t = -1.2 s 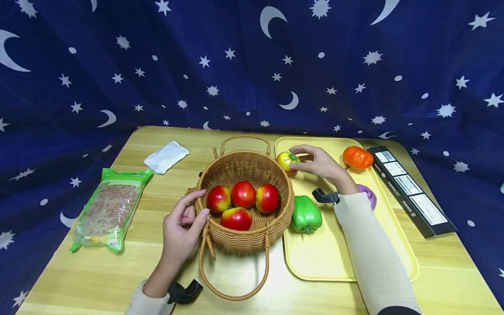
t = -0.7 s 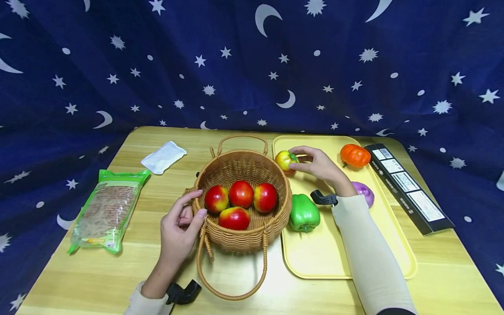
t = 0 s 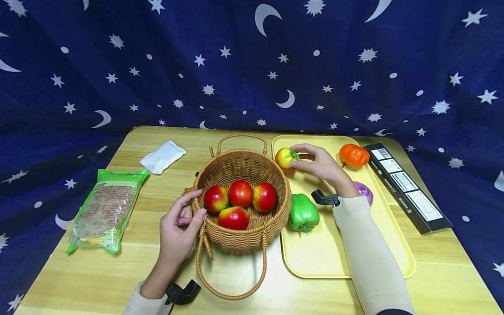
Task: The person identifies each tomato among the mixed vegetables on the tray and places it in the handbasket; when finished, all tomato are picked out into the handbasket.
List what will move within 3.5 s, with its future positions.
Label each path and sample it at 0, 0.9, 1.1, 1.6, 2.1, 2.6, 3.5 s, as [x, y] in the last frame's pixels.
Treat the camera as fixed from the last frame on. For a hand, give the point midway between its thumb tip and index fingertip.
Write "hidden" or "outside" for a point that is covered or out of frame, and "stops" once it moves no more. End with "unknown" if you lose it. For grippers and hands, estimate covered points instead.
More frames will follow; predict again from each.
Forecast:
yellow-red tomato with green stem: [286, 158] [295, 148] [295, 147] [287, 147] [253, 144] [230, 162] [226, 182]
right hand: [297, 156] [309, 145] [309, 144] [301, 145] [264, 141] [235, 158] [229, 181]

